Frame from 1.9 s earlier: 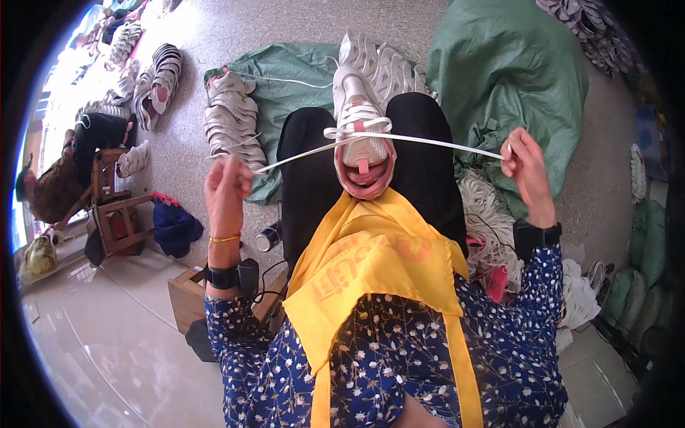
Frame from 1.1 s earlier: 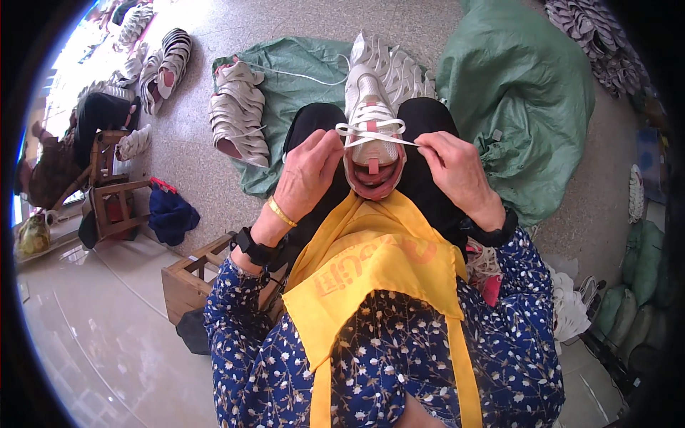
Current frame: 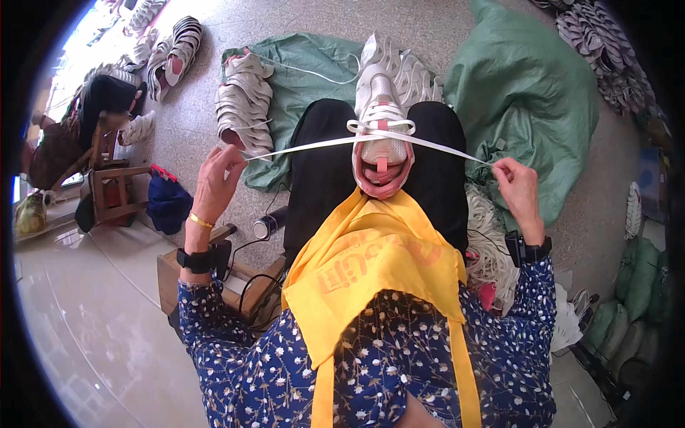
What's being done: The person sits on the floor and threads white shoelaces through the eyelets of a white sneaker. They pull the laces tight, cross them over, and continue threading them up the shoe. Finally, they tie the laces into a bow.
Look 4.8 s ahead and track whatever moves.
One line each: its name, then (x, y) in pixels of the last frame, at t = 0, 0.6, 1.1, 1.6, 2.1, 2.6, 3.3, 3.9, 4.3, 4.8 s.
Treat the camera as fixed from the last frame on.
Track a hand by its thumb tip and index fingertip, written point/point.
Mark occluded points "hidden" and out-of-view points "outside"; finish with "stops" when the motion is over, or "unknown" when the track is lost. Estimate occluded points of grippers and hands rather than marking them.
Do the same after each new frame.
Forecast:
white shoelace: (381, 131) (382, 112) (385, 117) (385, 118) (381, 118) (379, 117) (384, 114) (386, 112) stops
left hand: (244, 162)/(239, 161) (319, 107)/(312, 112) (352, 140)/(345, 144) (348, 141)/(343, 143) (350, 139)/(345, 143) (348, 129)/(342, 134) (356, 137)/(347, 139) (362, 136)/(355, 133) (365, 133)/(364, 129) (363, 133)/(356, 131)
right hand: (496, 167)/(498, 168) (450, 105)/(444, 110) (419, 138)/(421, 133) (416, 144)/(421, 142) (411, 140)/(415, 139) (419, 145)/(431, 141) (424, 143)/(427, 138) stops

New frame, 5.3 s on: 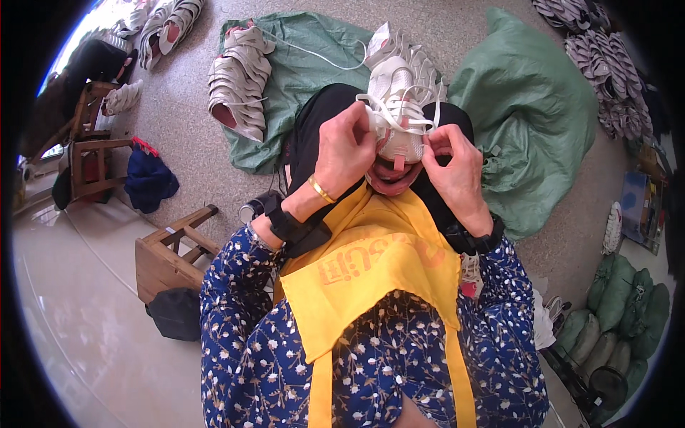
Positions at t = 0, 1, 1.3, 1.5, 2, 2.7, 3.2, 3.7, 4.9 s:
white and pink sneaker: (397, 127) (392, 131) (392, 130) (392, 130) (389, 130) (386, 126) (382, 122) (383, 125) (359, 112)
white shoelace: (399, 111) (395, 114) (395, 113) (395, 112) (393, 113) (389, 112) (384, 111) (385, 112) (374, 96)
left hand: (375, 130)/(363, 129) (374, 130)/(368, 129) (371, 133)/(369, 131) (369, 136)/(369, 135) (368, 132)/(358, 127) (361, 130)/(354, 125) (365, 131)/(351, 128) (363, 134)/(351, 130) (346, 118)/(339, 120)

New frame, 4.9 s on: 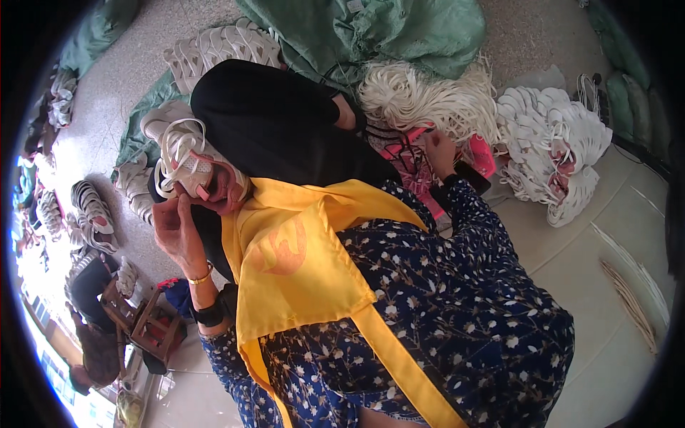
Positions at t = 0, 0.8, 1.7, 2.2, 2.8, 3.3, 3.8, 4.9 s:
white and pink sneaker: (193, 163) (189, 163) (193, 158) (193, 158) (193, 158) (193, 158) (200, 164) (199, 151)
purple snips with black strap: hidden (405, 147) (406, 115) (272, 117) (190, 213) (213, 257) (190, 230) (194, 219)
left hand: (181, 196)/(181, 202) (179, 197)/(181, 204) (175, 185)/(171, 196) (283, 149)/(245, 111) (126, 299)/(141, 302) (214, 264)/(196, 252) (193, 242)/(196, 242) (207, 229)/(195, 230)
right hand: (425, 135)/(427, 137) (395, 156)/(404, 153) (399, 121)/(404, 125) (275, 143)/(279, 136) (225, 190)/(217, 185) (226, 263)/(222, 255) (171, 212)/(174, 201) (187, 205)/(184, 198)

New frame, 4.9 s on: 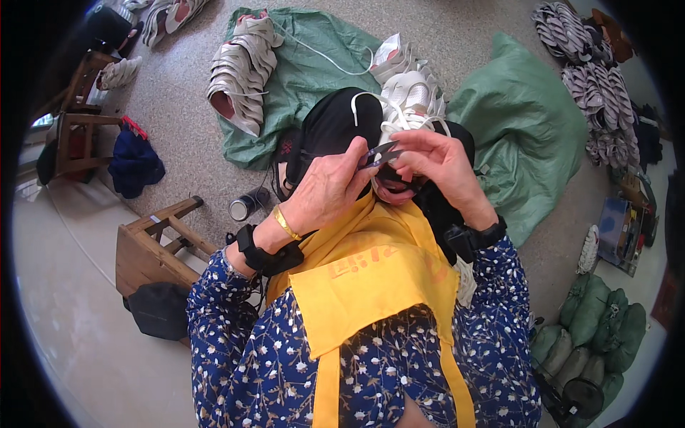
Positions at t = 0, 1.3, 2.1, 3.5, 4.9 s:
left hand: (372, 173)/(362, 158) (371, 162)/(365, 150) (366, 156)/(368, 147) (378, 156)/(364, 161) (373, 151)/(381, 141)
right hand: (405, 149)/(393, 138) (392, 156)/(394, 153) (390, 161)/(395, 152) (384, 162)/(390, 155) (388, 157)/(392, 151)

